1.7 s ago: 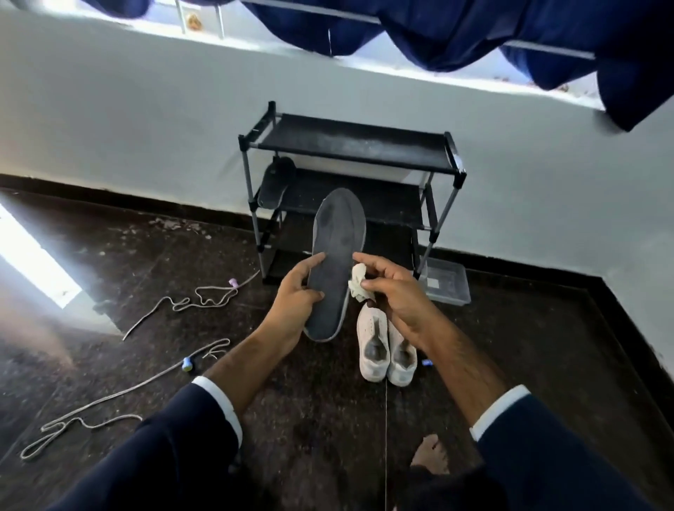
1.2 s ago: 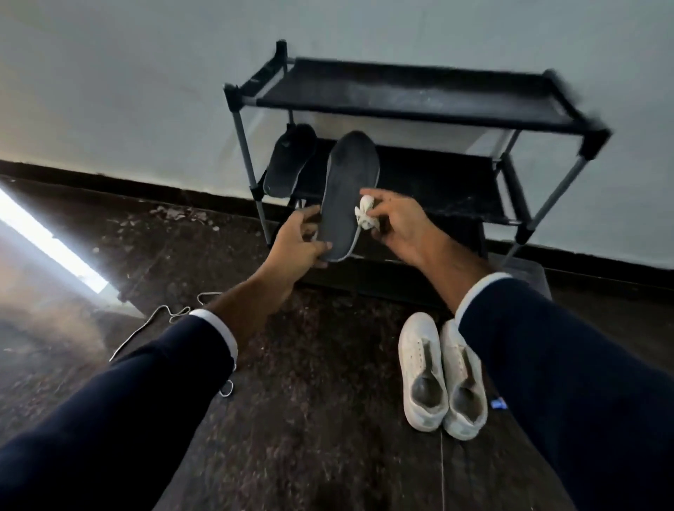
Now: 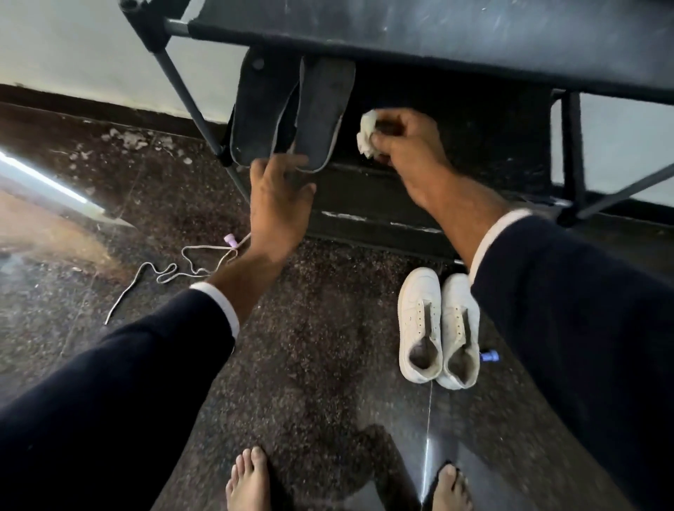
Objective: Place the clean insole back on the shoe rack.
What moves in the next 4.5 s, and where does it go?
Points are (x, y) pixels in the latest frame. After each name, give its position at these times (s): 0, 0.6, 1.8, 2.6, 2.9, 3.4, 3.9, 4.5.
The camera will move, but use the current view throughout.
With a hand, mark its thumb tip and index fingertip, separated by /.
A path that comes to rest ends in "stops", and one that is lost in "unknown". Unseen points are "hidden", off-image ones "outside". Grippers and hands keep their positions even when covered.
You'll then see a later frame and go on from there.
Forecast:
crumpled white wipe: (368, 134) (627, 352) (586, 216) (498, 216) (498, 216) (498, 216) (498, 216) hidden
left hand: (308, 189)/(301, 164) (665, 344)/outside (614, 223)/(599, 214) (526, 235)/(512, 220) (597, 252)/(566, 229) outside outside (508, 461)/(492, 363)
right hand: (371, 145)/(372, 123) outside (616, 217)/(618, 216) (534, 219)/(530, 215) (592, 245)/(582, 213) outside outside (577, 431)/(579, 367)

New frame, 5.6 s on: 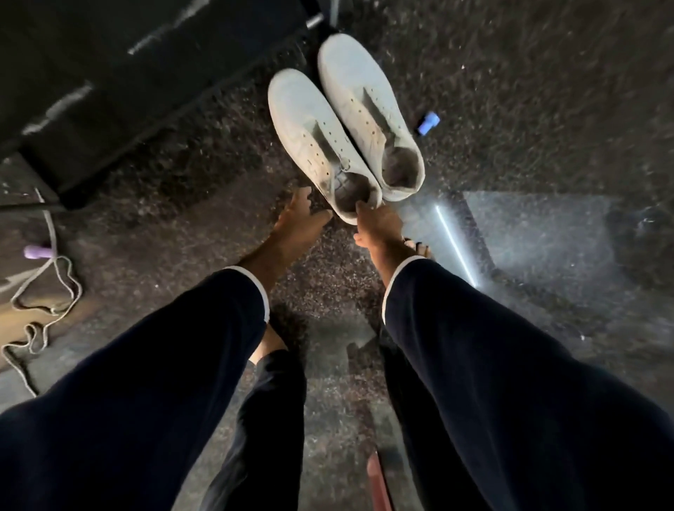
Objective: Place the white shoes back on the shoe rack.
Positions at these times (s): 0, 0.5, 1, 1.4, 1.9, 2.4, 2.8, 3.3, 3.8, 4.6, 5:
white sneaker (left shoe): (321, 145) (302, 179) (284, 197) (148, 79) hidden outside hidden outside stops
white sneaker (right shoe): (370, 116) (370, 116) (370, 116) (370, 116) (370, 116) (370, 116) (370, 116) (370, 116) (370, 126) (403, 179) (430, 228)
left hand: (328, 213)/(310, 191) (342, 232)/(284, 206) (359, 291)/(238, 234) (288, 241)/(17, 131) unknown

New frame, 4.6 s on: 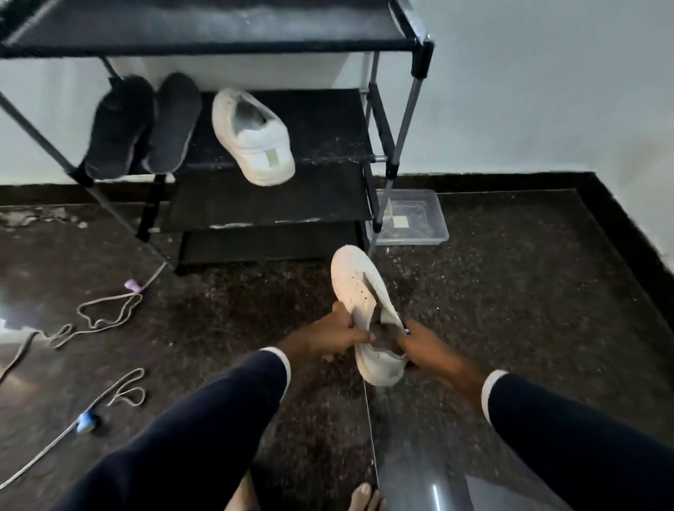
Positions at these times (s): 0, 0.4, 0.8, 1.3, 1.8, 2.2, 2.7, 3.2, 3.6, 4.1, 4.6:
white sneaker (left shoe): (253, 135) (253, 135) (253, 135) (253, 135) (253, 135) (253, 135) (241, 128) (268, 115) (266, 120) (269, 120) (272, 117)
white sneaker (right shoe): (369, 314) (343, 287) (355, 132) (354, 120) (348, 114) (325, 102) (325, 102) (325, 102) (325, 102) (325, 102) (339, 113)
left hand: (374, 335)/(344, 312) (346, 283)/(323, 269) (332, 152)/(345, 154) (340, 159)/(339, 129) (346, 162)/(351, 120) (248, 172)/(226, 132) (262, 154)/(250, 137) (257, 135)/(254, 119) (261, 140)/(254, 125) (273, 145)/(257, 109) (304, 151)/(243, 117)
right hand: (376, 331)/(386, 336) (372, 303)/(365, 297) (364, 159)/(351, 171) (354, 111)/(353, 134) (356, 107)/(348, 123) (327, 165)/(345, 114) (266, 157)/(263, 122) (271, 134)/(276, 98) (272, 140)/(273, 103) (302, 146)/(305, 98) (312, 137)/(365, 120)

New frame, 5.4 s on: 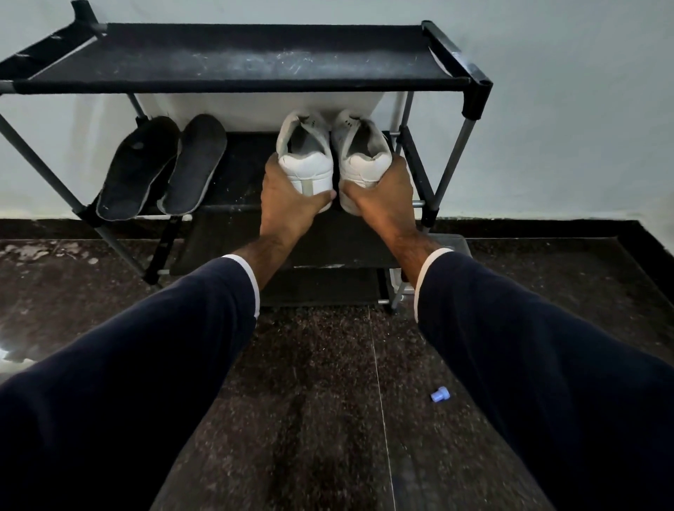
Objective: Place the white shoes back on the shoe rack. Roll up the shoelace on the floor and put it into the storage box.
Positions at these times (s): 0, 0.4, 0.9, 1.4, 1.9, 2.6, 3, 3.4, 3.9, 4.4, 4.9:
left hand: (336, 195)/(283, 157) (338, 207)/(286, 159) (284, 254)/(271, 187) (218, 344)/(197, 293) outside outside outside outside outside unknown
right hand: (342, 186)/(376, 160) (346, 201)/(374, 162) (343, 233)/(386, 166) (250, 331)/(257, 267) (52, 435)/(72, 360) outside (79, 484)/(82, 465) (77, 481)/(76, 478) outside unknown

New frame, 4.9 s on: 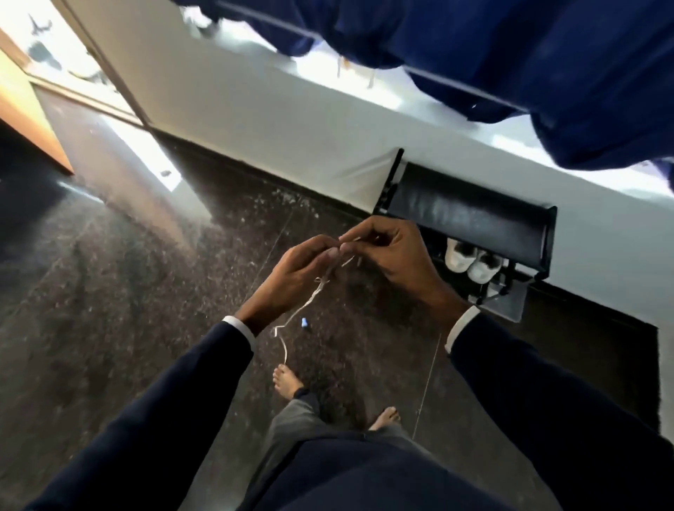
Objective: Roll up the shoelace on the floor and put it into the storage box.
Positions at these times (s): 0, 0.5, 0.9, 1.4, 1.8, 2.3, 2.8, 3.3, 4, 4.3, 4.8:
white shoelace: (312, 297) (601, 325) outside outside outside outside outside outside outside outside outside
left hand: (339, 250)/(347, 259) (575, 199)/(593, 216) (651, 137)/(655, 183) (605, 210)/(618, 250) (638, 200)/(653, 223) outside outside outside outside outside outside
right hand: (341, 248)/(343, 240) (564, 206)/(529, 204) (597, 262)/(570, 281) (625, 222)/(630, 244) outside/(654, 233) (668, 272)/outside outside outside (669, 250)/outside outside (652, 257)/(659, 279)

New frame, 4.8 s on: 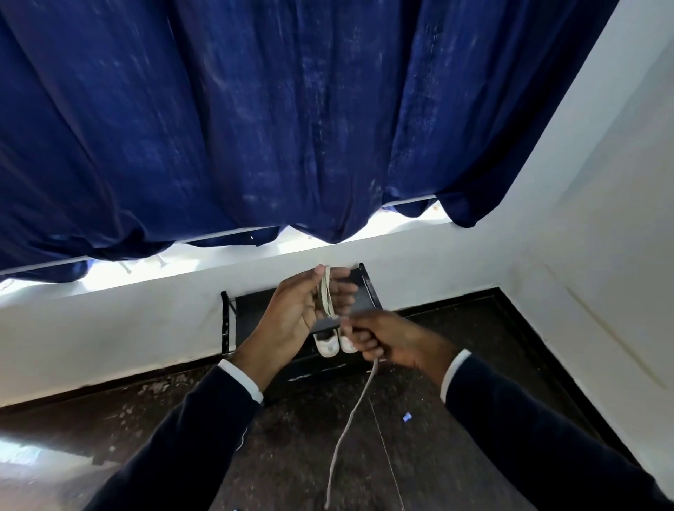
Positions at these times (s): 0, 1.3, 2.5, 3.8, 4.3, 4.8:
white shoelace: (327, 295) (324, 282) (337, 296) (514, 329) (538, 325) (505, 283)
left hand: (321, 269)/(346, 277) (315, 267)/(335, 267) (329, 274)/(356, 280) (511, 304)/(511, 335) (546, 306)/(534, 317) (502, 281)/(509, 279)
right hand: (341, 316)/(349, 331) (333, 294)/(322, 303) (352, 319)/(345, 323) (518, 345)/(517, 329) (549, 330)/(549, 319) (514, 275)/(508, 273)

